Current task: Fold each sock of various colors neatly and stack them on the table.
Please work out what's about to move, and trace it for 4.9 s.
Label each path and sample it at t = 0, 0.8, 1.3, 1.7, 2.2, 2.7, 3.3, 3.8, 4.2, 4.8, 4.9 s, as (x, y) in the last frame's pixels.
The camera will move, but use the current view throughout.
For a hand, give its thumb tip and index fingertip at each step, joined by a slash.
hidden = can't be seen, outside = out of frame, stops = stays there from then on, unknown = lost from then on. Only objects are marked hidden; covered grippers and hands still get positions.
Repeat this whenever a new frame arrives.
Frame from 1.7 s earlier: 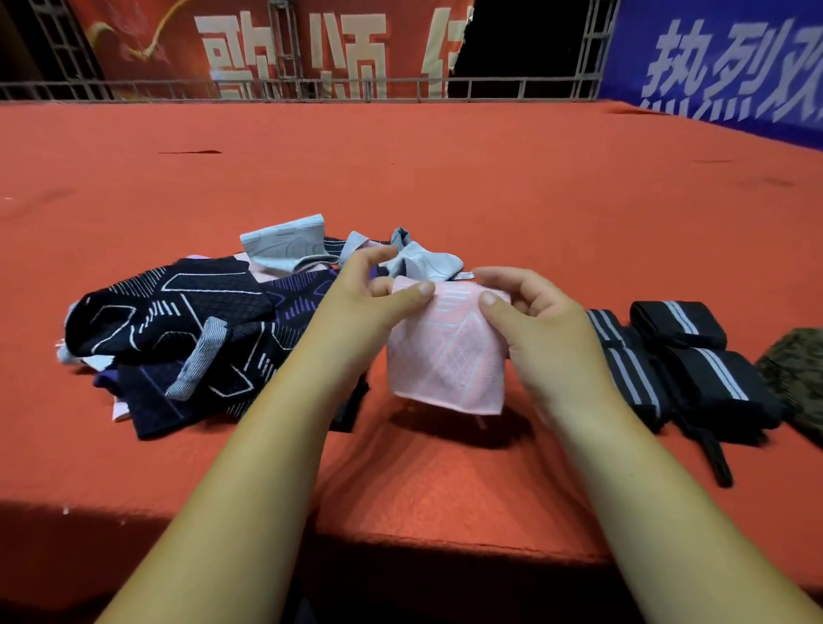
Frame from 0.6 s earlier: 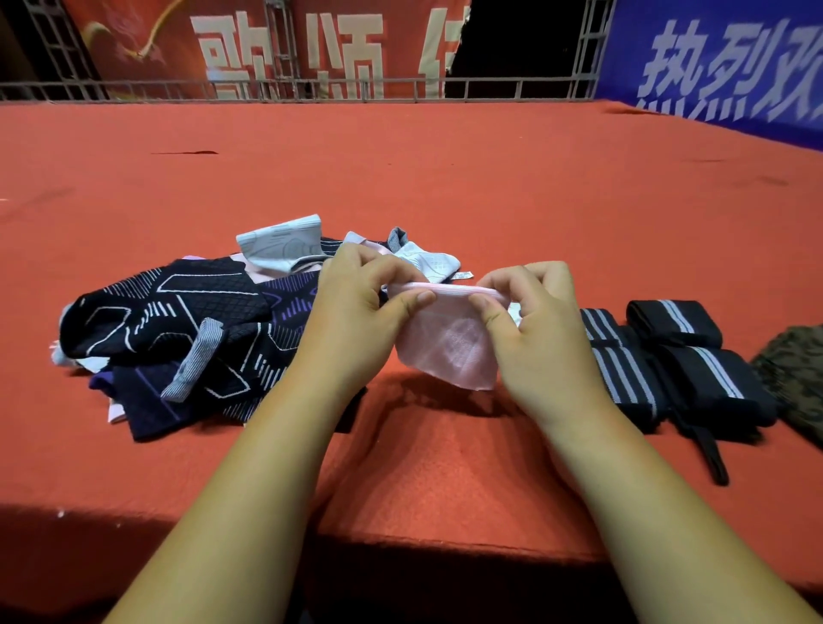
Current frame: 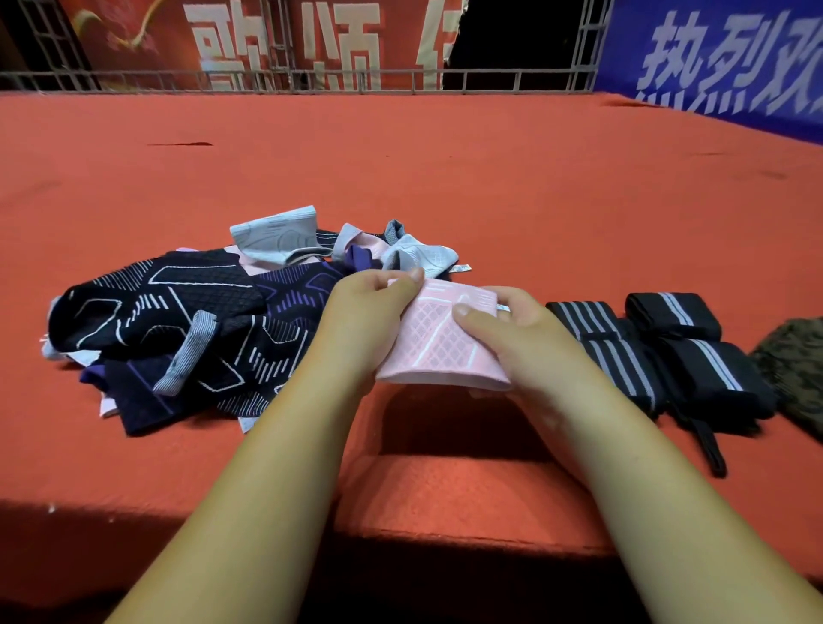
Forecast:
pink patterned sock: (441, 337) (457, 339) (463, 323) (459, 326) (498, 295) (480, 308) (476, 309) (490, 301) stops
light gray patterned sock: (422, 256) (422, 256) (422, 256) (422, 256) (422, 256) (422, 256) (422, 256) (415, 245) (489, 295) (483, 361) (487, 362)
left hand: (418, 270)/(419, 297) (418, 298)/(421, 309) (431, 285)/(441, 290) (423, 287)/(435, 299) (463, 313)/(471, 282) (469, 327)/(458, 336) (428, 325)/(426, 296) (416, 275)/(423, 254) (463, 263)/(448, 221) (406, 244)/(413, 256) (423, 240)/(434, 254)
right hand: (456, 307)/(466, 300) (488, 303)/(482, 314) (501, 290)/(494, 292) (479, 303)/(484, 298) (531, 316)/(520, 285) (500, 338)/(495, 319) (503, 332)/(487, 319) (514, 320)/(496, 299) (470, 300)/(469, 265) (484, 301)/(473, 299) (490, 296)/(479, 302)

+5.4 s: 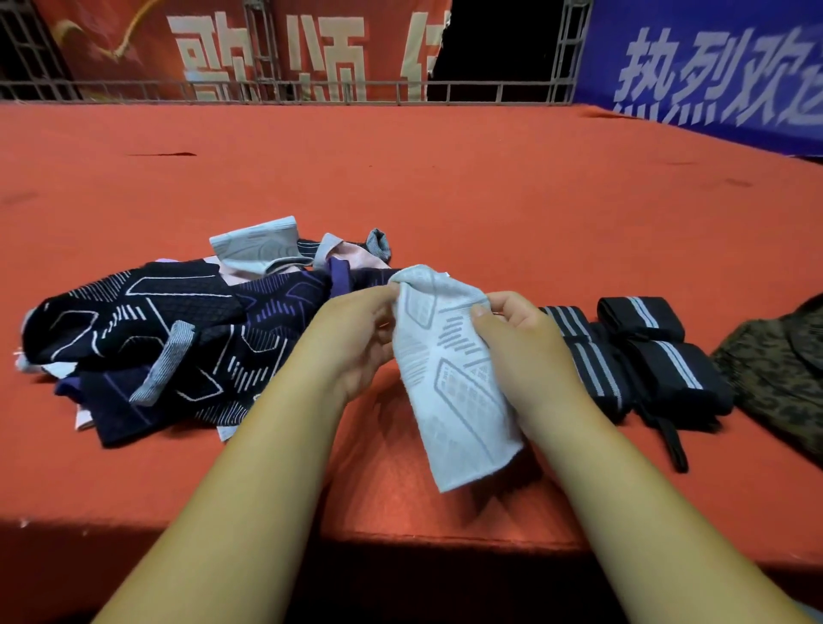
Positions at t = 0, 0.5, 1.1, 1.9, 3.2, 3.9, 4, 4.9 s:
light gray patterned sock: (450, 373) (436, 365) (469, 412) (462, 369) (432, 334) (443, 347) (440, 341) (459, 340)
left hand: (406, 298)/(419, 297) (365, 249)/(373, 254) (420, 327)/(429, 323) (404, 284)/(428, 318) (421, 304)/(421, 283) (424, 297)/(420, 293) (424, 291)/(418, 289) (427, 312)/(436, 317)
right hand: (476, 310)/(464, 318) (455, 336)/(435, 325) (456, 333)/(453, 340) (485, 303)/(475, 309) (465, 309)/(462, 292) (475, 298)/(478, 288) (464, 302)/(472, 297) (492, 305)/(494, 307)

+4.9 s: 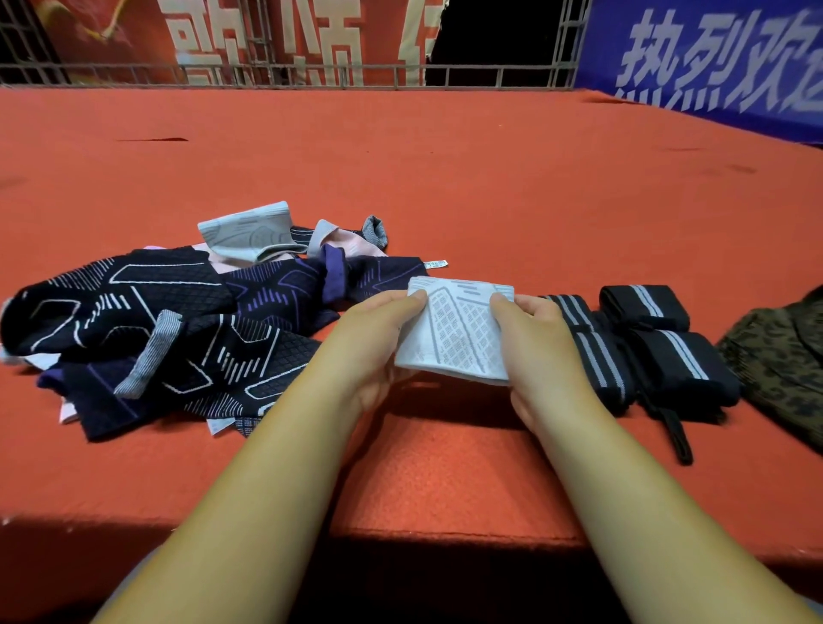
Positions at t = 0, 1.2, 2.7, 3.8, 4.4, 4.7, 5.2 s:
light gray patterned sock: (457, 329) (448, 320) (437, 298) hidden (450, 291) stops
black sock with white lines: (221, 360) (221, 360) (221, 360) (397, 346) (455, 328) (429, 321) (404, 313)
left hand: (423, 301)/(433, 305) (420, 290)/(401, 283) (376, 330)/(395, 307) (382, 339)/(368, 333) (370, 359)/(362, 342) (355, 317)/(353, 304) (383, 298)/(397, 281)
right hand: (491, 293)/(493, 295) (473, 318)/(481, 288) (469, 314)/(464, 298) (458, 307)/(450, 295) (522, 307)/(525, 292) (495, 293)/(483, 298) (448, 316)/(435, 319)

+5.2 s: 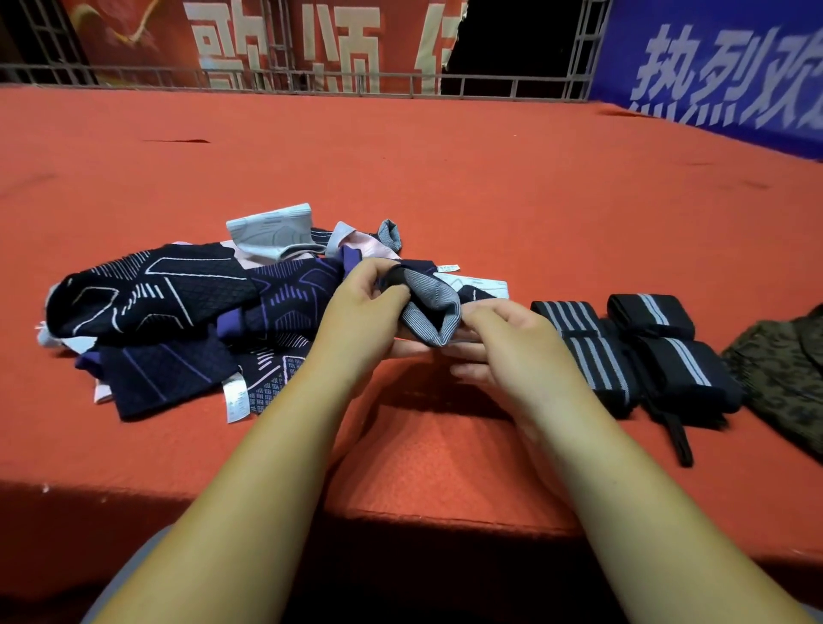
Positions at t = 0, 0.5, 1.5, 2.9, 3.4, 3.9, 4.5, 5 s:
black sock with white lines: (428, 304) (454, 309) (466, 308) (453, 334) (457, 339) (449, 337) (455, 321) (472, 288)
left hand: (401, 295)/(415, 280) (406, 301)/(433, 285) (426, 250)/(445, 244) (439, 300)/(451, 273) (443, 299)/(440, 297) (431, 281)/(428, 295) (430, 332)/(425, 308) (451, 298)/(437, 274)
right hand: (462, 314)/(450, 317) (493, 322)/(501, 319) (509, 273)/(488, 278) (478, 303)/(476, 282) (484, 302)/(489, 299) (458, 325)/(462, 316) (496, 338)/(499, 296) (513, 307)/(496, 288)

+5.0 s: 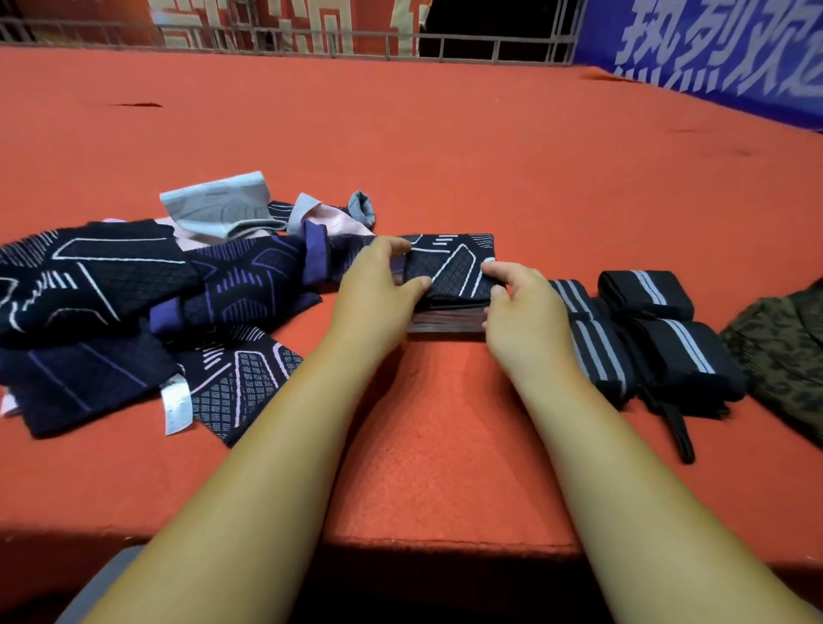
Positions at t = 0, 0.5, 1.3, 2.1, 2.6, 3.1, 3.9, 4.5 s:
black sock with white lines: (450, 269) (431, 287) (421, 299) stops
black sock with pink lines: (235, 380) (235, 380) (295, 383) (391, 376) (398, 403) (409, 384) (441, 381) (405, 410)
left hand: (427, 280)/(411, 252) (407, 298)/(404, 286) (325, 307)/(331, 305) (327, 324)/(333, 316) (377, 317)/(373, 318) (347, 287)/(360, 293) (361, 299)/(375, 281) (350, 252)/(363, 255)
right hand: (498, 289)/(479, 267) (481, 298)/(471, 271) (317, 381)/(331, 343) (432, 293)/(442, 319) (382, 331)/(406, 334) (397, 320)/(416, 334) (462, 285)/(460, 314) (414, 289)/(405, 316)

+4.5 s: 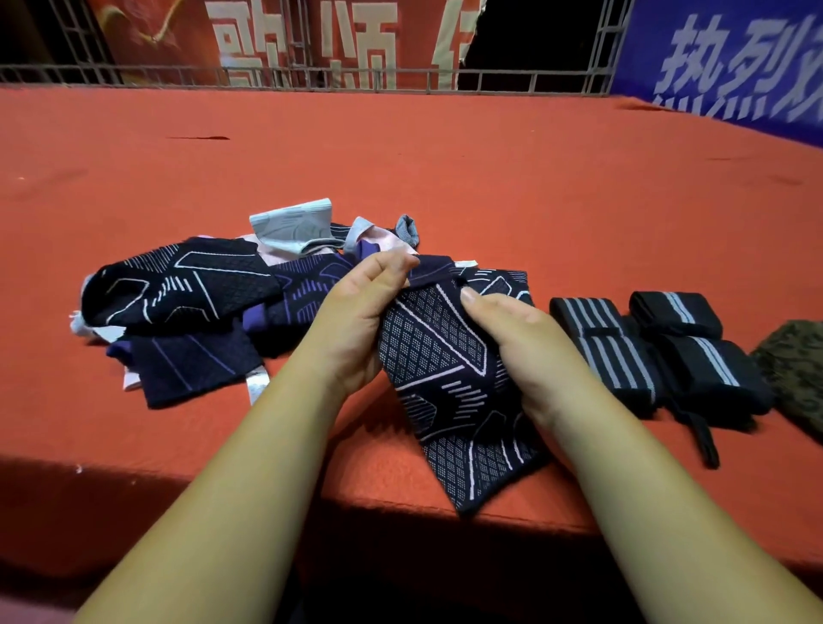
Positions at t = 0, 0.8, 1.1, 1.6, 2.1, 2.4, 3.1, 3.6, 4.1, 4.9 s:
black sock with pink lines: (457, 389) (451, 405) (452, 405) (447, 398) (450, 392) (469, 391) (450, 359) (433, 337) (437, 326) (443, 336)
left hand: (411, 264)/(420, 268) (425, 313)/(438, 289) (425, 312)/(441, 307) (420, 306)/(428, 290) (417, 289)/(412, 299) (393, 348)/(404, 321) (402, 280)/(424, 303) (423, 303)/(430, 279) (425, 288)/(424, 262) (427, 284)/(424, 280)
right hand: (461, 297)/(453, 320) (441, 317)/(466, 339) (446, 321)/(465, 340) (444, 319)/(455, 337) (449, 329)/(453, 348) (462, 323)/(466, 341) (475, 297)/(458, 315) (466, 305)/(494, 264) (469, 289)/(465, 267) (477, 283)/(482, 271)

